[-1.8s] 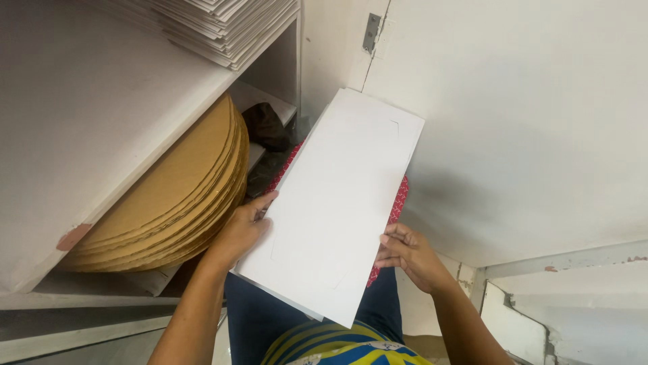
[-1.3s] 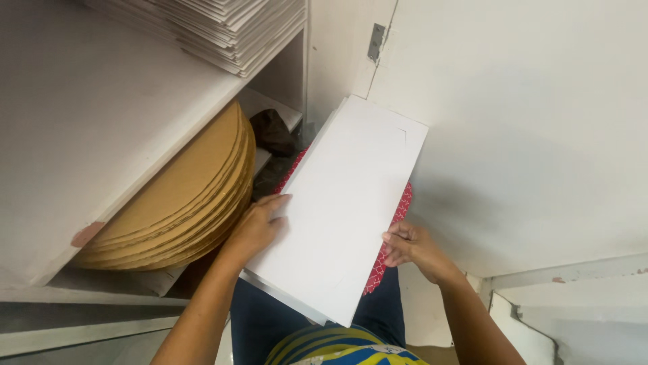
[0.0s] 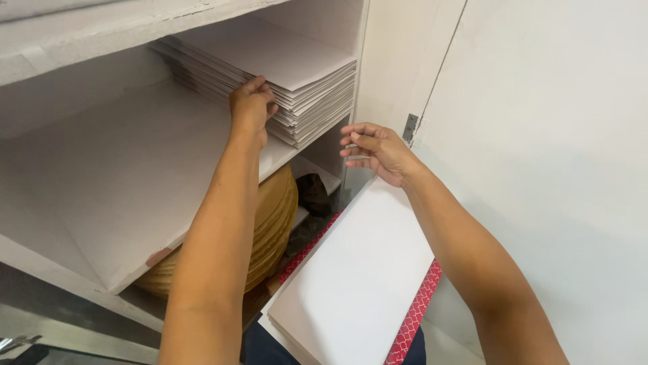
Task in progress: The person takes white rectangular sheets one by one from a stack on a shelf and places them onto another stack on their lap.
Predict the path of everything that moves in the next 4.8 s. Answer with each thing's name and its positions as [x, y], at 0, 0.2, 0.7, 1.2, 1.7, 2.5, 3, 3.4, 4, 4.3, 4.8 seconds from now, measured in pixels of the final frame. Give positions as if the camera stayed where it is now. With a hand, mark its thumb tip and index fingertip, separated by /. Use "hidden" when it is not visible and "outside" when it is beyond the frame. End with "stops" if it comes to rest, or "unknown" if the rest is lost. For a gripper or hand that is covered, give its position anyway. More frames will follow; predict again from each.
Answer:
white rectangular sheet: [265, 49] [265, 44] [265, 49] [259, 88] [256, 109] [317, 156] [373, 234] [370, 260] [367, 261] [359, 273] [359, 273]
left hand: [271, 95]/[262, 78] [268, 85]/[258, 72] [270, 68]/[266, 65] [232, 127]/[248, 128] [211, 147]/[188, 144] [265, 199]/[257, 175] [310, 249]/[313, 229] [318, 264]/[320, 247] [317, 264]/[320, 246] [325, 242]/[330, 224] [268, 110]/[262, 94]
right hand: [351, 134]/[342, 130] [352, 132]/[342, 129] [357, 129]/[346, 128] [372, 122]/[349, 130] [327, 109]/[319, 112] [380, 210]/[375, 182] [419, 288]/[409, 282] [412, 298]/[400, 299] [408, 297]/[407, 312] [420, 279]/[419, 292] [384, 202]/[379, 212]

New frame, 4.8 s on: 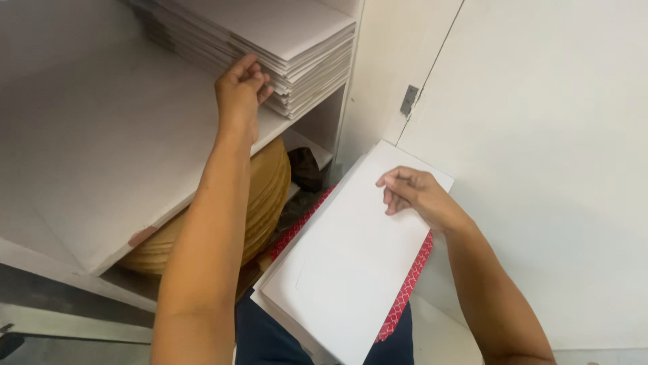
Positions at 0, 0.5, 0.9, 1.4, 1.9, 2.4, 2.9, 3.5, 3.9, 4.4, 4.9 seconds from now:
white rectangular sheet: [258, 15] [258, 15] outside outside [268, 10] [292, 95] [299, 113] [374, 190] [370, 233] [363, 240] [370, 241]
left hand: [261, 74]/[254, 55] [254, 70]/[250, 40] [251, 23]/[254, 16] [263, 14]/[243, 8] [259, 54]/[237, 36] [240, 185]/[231, 151] [249, 189]/[217, 155] [292, 240]/[295, 203] [309, 251]/[316, 221] [302, 245]/[308, 223] [312, 250]/[318, 229]
right hand: [386, 178]/[379, 188] [375, 149]/[368, 158] [378, 144]/[370, 152] [385, 138]/[373, 143] [405, 110]/[376, 119] [398, 91]/[354, 106] [358, 141]/[351, 121] [398, 271]/[393, 236] [403, 291]/[395, 266] [407, 279]/[393, 288] [410, 273]/[406, 286]

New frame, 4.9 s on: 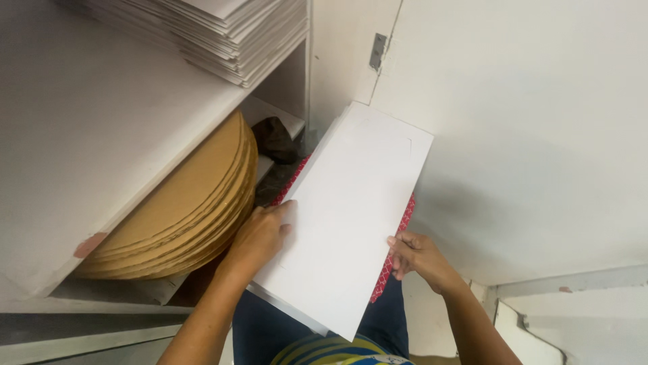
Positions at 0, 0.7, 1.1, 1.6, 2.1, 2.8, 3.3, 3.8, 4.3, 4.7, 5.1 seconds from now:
white rectangular sheet: [346, 213] [333, 230] [333, 230] [333, 230] [333, 230] [333, 230] [333, 230] [333, 230] hidden hidden hidden
white rectangular sheet: outside outside outside outside outside outside [221, 63] [274, 106] [335, 193] [340, 213] [341, 211]
left hand: [288, 230]/[292, 207] [192, 42]/[178, 13] [184, 27]/outside outside outside [164, 36]/[135, 12] [173, 187]/[161, 142] [208, 228]/[213, 191] [258, 254]/[273, 230] [271, 245]/[286, 225] [271, 243]/[284, 218]
right hand: [391, 239]/[388, 251] [375, 141]/[366, 150] [339, 103]/[330, 107] [326, 90]/[317, 95] [328, 86]/[319, 95] [346, 59]/[319, 71] [342, 36]/[300, 60] [341, 139]/[330, 110] [382, 236]/[376, 203] [387, 242]/[383, 224] [395, 231]/[389, 241]

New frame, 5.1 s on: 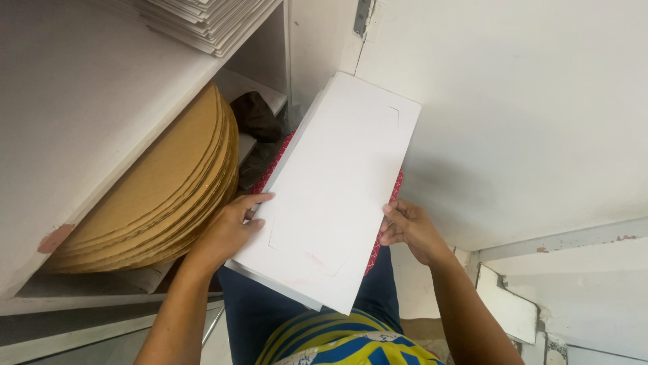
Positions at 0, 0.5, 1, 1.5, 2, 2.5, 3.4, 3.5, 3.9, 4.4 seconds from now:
white rectangular sheet: [330, 187] [334, 189] [330, 221] stops
white rectangular sheet: outside outside outside outside outside outside outside [181, 3] [187, 22] [232, 49]
left hand: [259, 223]/[271, 196] [266, 224]/[279, 201] [183, 32]/outside outside outside outside [158, 128]/[132, 75] [162, 141]/[133, 88] [174, 164]/[155, 115] [187, 190]/[173, 150]
right hand: [386, 204]/[379, 214] [396, 191]/[393, 200] [353, 101]/[347, 107] [313, 39]/[302, 44] [308, 35]/[296, 39] [309, 28]/[296, 33] [343, 2]/[300, 16] outside/[294, 10] [302, 42]/[290, 19] [339, 132]/[332, 94]

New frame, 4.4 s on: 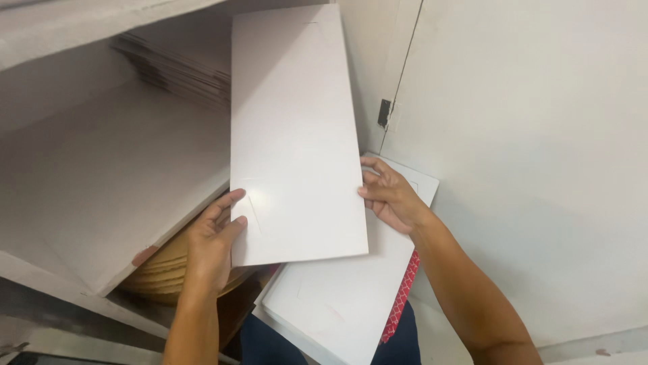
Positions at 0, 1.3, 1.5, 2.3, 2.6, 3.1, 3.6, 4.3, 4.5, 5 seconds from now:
white rectangular sheet: [294, 132] [358, 244] [360, 243] [351, 256] stops
white rectangular sheet: [308, 50] [308, 50] [308, 50] [308, 50] [308, 50] [308, 50] [236, 30] [237, 46] [230, 53] [264, 113]
left hand: [247, 223]/[242, 195] [293, 272]/[305, 250] [298, 273]/[307, 250] [264, 121]/[260, 103] [238, 95]/[229, 79] [232, 79]/[234, 76] [224, 51]/[221, 47] [228, 60]/[204, 62] [225, 84]/[197, 79] [231, 180]/[212, 152]
right hand: [361, 191]/[357, 165] [402, 282]/[397, 289] [400, 277]/[398, 287] [374, 168]/[369, 170] [343, 133]/[335, 129] [332, 124]/[322, 120] [334, 121]/[324, 117] [339, 121]/[327, 120] [343, 117]/[327, 120] [355, 113]/[330, 124]

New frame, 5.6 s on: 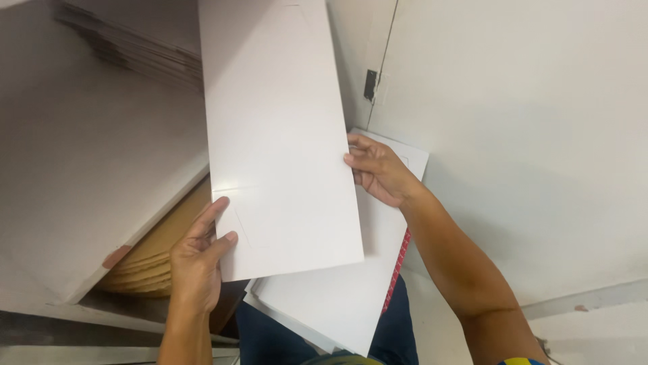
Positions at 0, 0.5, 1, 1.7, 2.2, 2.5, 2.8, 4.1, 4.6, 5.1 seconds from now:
white rectangular sheet: [279, 132] [337, 184] [347, 218] [346, 225] [341, 238] stops
white rectangular sheet: [185, 24] [185, 24] [185, 24] [185, 24] [185, 24] [185, 24] [185, 24] outside [193, 17] [214, 70]
left hand: [236, 237]/[224, 204] [264, 260]/[270, 230] [275, 259]/[292, 232] [290, 253]/[299, 232] [247, 112]/[231, 84] [205, 76]/[194, 55] [197, 71]/[191, 52] [200, 14]/[186, 18] [199, 60]/[172, 46] [206, 146]/[185, 111]
right hand: [343, 157]/[333, 141] [379, 239]/[373, 219] [387, 256]/[380, 245] [395, 238]/[396, 243] [380, 162]/[374, 165] [368, 128]/[359, 129] [370, 126]/[360, 127] [372, 113]/[360, 114] [369, 101]/[352, 106] [354, 83]/[330, 92]

